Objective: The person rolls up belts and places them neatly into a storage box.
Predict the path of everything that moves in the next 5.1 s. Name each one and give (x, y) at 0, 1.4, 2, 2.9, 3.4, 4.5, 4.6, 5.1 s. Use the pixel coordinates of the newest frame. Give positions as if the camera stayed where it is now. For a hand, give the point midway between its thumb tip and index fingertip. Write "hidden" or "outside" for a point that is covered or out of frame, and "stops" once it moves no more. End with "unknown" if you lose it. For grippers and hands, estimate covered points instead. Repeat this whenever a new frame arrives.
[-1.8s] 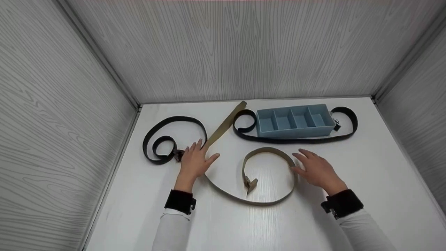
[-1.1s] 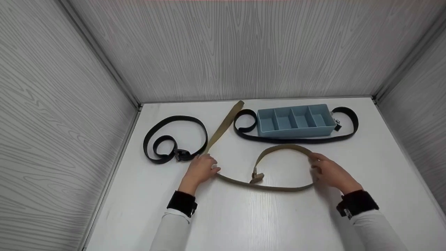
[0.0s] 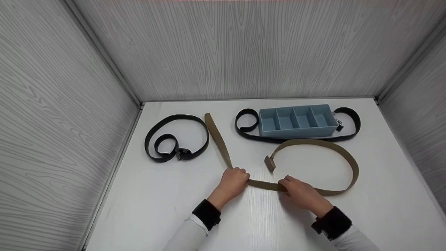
khaki webbing belt: (268, 185) (273, 195) (305, 176) (300, 172) (301, 171) (309, 165) (309, 165) (311, 173)
left hand: (242, 175) (223, 159) (233, 166) (243, 167) (243, 165) (233, 174) (233, 176) (237, 178)
right hand: (280, 186) (279, 190) (265, 188) (250, 181) (257, 178) (276, 171) (276, 170) (272, 172)

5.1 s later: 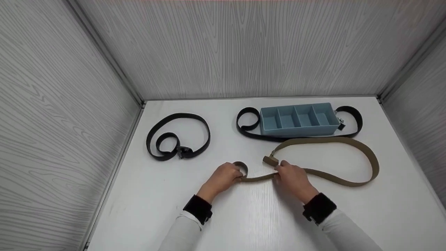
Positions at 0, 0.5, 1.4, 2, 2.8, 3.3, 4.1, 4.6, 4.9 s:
khaki webbing belt: (312, 172) (305, 167) (304, 164) (303, 165) (301, 165) (300, 164) (300, 167) (297, 171) (297, 171)
left hand: (238, 176) (240, 174) (242, 180) (241, 181) (241, 181) (244, 175) (242, 168) stops
right hand: (273, 171) (253, 171) (250, 177) (251, 179) (252, 176) (249, 178) stops

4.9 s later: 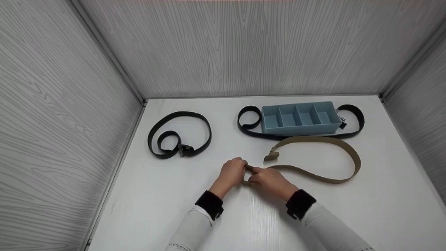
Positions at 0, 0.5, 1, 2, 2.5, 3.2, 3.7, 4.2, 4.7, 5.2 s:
khaki webbing belt: (298, 169) (298, 176) (299, 178) (305, 183) (309, 186) (309, 186) (305, 184) (304, 185) (308, 187) (302, 182)

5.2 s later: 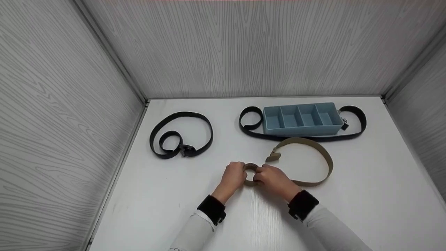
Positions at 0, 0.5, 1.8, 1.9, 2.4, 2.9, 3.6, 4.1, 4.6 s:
khaki webbing belt: (303, 183) (303, 181) (268, 186) (269, 187) (277, 186) (272, 190) (293, 179) (287, 168) (285, 171)
left hand: (240, 169) (242, 167) (232, 165) (232, 165) (230, 165) (232, 163) (237, 166) (244, 166) (235, 163)
right hand: (254, 178) (254, 178) (298, 179) (304, 181) (324, 178) (289, 177) (252, 179) (251, 174) (246, 176)

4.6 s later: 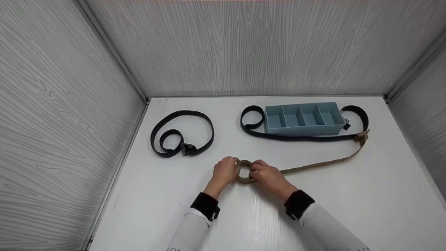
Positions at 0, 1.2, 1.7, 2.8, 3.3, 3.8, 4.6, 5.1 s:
khaki webbing belt: (286, 171) (282, 166) (279, 171) (285, 172) (281, 169) (254, 165) stops
left hand: (236, 162) (236, 166) (233, 173) (237, 166) (238, 162) stops

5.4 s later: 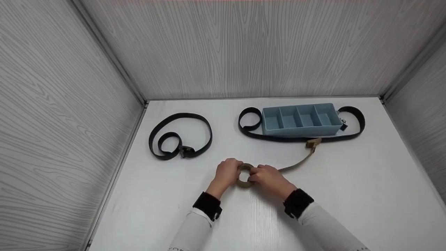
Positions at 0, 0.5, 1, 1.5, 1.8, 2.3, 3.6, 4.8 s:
khaki webbing belt: (250, 167) (250, 166) (250, 169) (249, 167) (249, 168) (250, 166) (250, 167) (249, 179)
right hand: (249, 178) (247, 178) (248, 179) (246, 178) (247, 178) (249, 176) (248, 177) (287, 165)

